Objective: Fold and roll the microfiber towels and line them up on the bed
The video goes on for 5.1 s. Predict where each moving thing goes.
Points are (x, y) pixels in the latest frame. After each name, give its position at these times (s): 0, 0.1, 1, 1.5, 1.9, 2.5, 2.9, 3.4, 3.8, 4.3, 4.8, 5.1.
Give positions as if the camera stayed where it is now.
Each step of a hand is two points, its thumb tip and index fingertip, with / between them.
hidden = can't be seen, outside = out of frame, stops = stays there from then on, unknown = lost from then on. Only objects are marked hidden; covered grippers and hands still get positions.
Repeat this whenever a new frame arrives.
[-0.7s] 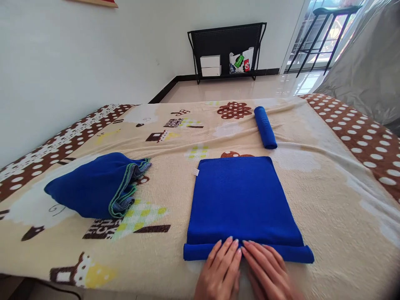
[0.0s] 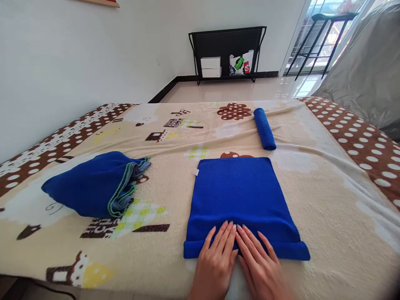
blue microfiber towel: (240, 212) (239, 210) (239, 211) (239, 209) (239, 207) (241, 215) (239, 212) (238, 212) (240, 214) (239, 213) (238, 210) (239, 227)
left hand: (229, 252)/(236, 232) (222, 248)/(226, 226) (184, 254)/(186, 252) (182, 254)/(194, 248) (181, 249)/(191, 244) (194, 250)/(202, 239) (208, 251)/(213, 231) (217, 239)/(218, 217) (237, 235)/(240, 213) (196, 240)/(205, 224) (189, 246)/(203, 238) (182, 262)/(197, 255)
right hand: (246, 256)/(239, 233) (259, 252)/(254, 228) (303, 258)/(302, 246) (303, 262)/(295, 249) (303, 256)/(296, 242) (297, 256)/(290, 243) (278, 253)/(274, 230) (259, 239)/(260, 214) (250, 236)/(243, 215) (287, 246)/(282, 225) (296, 247)/(289, 236) (301, 261)/(295, 253)

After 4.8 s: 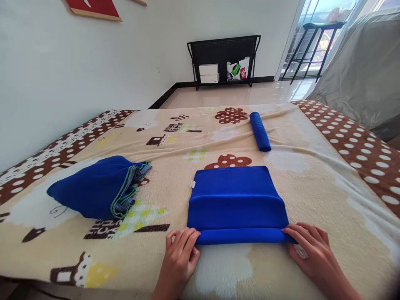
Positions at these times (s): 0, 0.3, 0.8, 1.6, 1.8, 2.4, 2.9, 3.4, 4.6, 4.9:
blue microfiber towel: (236, 208) (237, 225) (236, 219) (235, 219) (236, 219) (236, 220) (237, 221) (236, 218) stops
left hand: (189, 243)/(202, 236) (182, 258)/(196, 251) (216, 247)/(220, 226) (210, 239)/(220, 222) (233, 237)/(234, 215) (196, 193)/(198, 189) (198, 185)/(199, 185) (197, 181)/(198, 183) (202, 180)/(204, 175) (226, 210)/(238, 198)
right hand: (291, 243)/(284, 233) (295, 256)/(290, 249) (263, 254)/(261, 229) (264, 242)/(259, 221) (245, 242)/(244, 217) (270, 186)/(268, 184) (266, 181)/(265, 181) (266, 177)/(266, 178) (264, 178)/(261, 173) (246, 208)/(233, 192)

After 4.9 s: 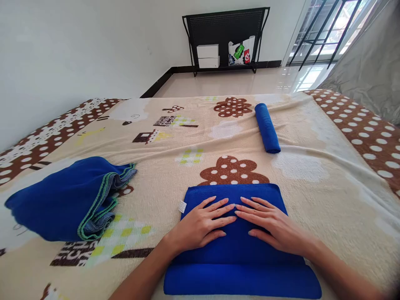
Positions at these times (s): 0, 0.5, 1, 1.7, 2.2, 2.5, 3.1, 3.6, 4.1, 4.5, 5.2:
blue microfiber towel: (237, 246) (236, 243) (237, 251) (236, 243) (237, 249) (236, 244) (236, 240) (237, 239) (235, 241) (236, 255) (235, 250)
left hand: (225, 236)/(240, 220) (209, 209)/(217, 191) (180, 290)/(196, 273) (165, 290)/(184, 280) (170, 289)/(182, 270) (229, 284)/(243, 264) (221, 271)/(226, 248) (228, 256)/(229, 231) (179, 287)/(194, 268) (176, 280)/(192, 267) (199, 260)/(197, 236)
right hand: (250, 233)/(235, 212) (260, 211)/(252, 191) (307, 289)/(292, 265) (309, 287)/(298, 272) (309, 285)/(299, 265) (262, 285)/(247, 267) (251, 272)/(249, 245) (250, 259)/(248, 234) (304, 282)/(291, 262) (304, 279)/(289, 267) (278, 261)/(279, 233)

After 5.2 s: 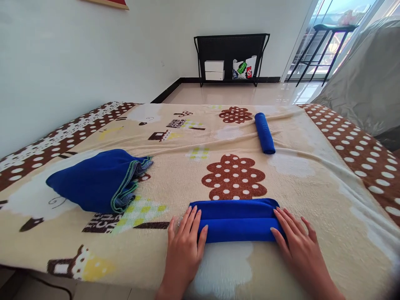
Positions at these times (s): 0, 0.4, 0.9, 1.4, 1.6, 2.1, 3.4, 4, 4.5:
blue microfiber towel: (236, 223) (235, 222) (235, 222) (238, 240) (236, 229) (234, 228) outside (319, 134) (274, 125)
left hand: (206, 229)/(205, 211) (218, 221)/(217, 203) (193, 244)/(202, 229) (186, 246)/(199, 238) (197, 228)/(207, 220) (204, 238)/(207, 217) (271, 271)/(269, 234) (274, 276)/(269, 230) (256, 241)/(267, 232)
right hand: (269, 232)/(271, 211) (254, 223)/(255, 203) (287, 247)/(277, 229) (291, 252)/(280, 240) (278, 231)/(267, 216) (275, 239)/(268, 219) unknown

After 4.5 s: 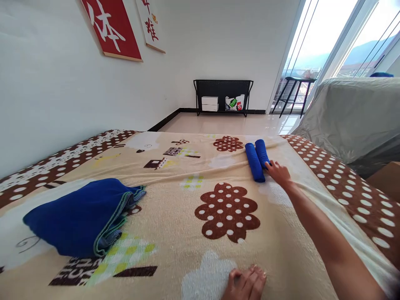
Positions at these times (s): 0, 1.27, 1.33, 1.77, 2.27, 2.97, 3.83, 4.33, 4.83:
blue towel with green trim: (79, 216) (80, 210) (80, 209) (81, 208) (42, 206) (254, 216) (259, 226) (262, 232) (254, 260)
left hand: (254, 288)/(265, 275) (105, 227)/(94, 234) (106, 224)/(93, 232) (115, 222)/(99, 230) outside (283, 228)/(268, 231) (271, 247)/(258, 245) (205, 227)/(199, 232) (144, 229)/(139, 231)
right hand: (266, 168)/(268, 163) (279, 199)/(278, 187) (279, 198)/(277, 188) (278, 200)/(276, 190) (278, 200)/(275, 191) (280, 208)/(272, 213) (269, 234)/(269, 236) (333, 247)/(325, 241) unknown

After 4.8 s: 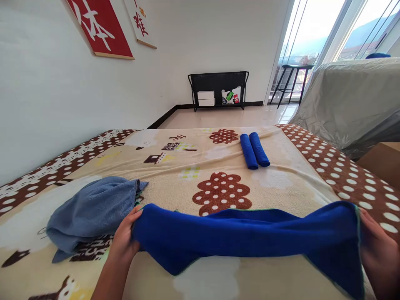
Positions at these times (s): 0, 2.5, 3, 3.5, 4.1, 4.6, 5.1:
blue towel with green trim: (245, 234) (242, 231) (241, 239) (240, 249) (238, 235) (238, 225) (238, 229)
left hand: (145, 210)/(141, 213) (142, 249)/(139, 238) unknown

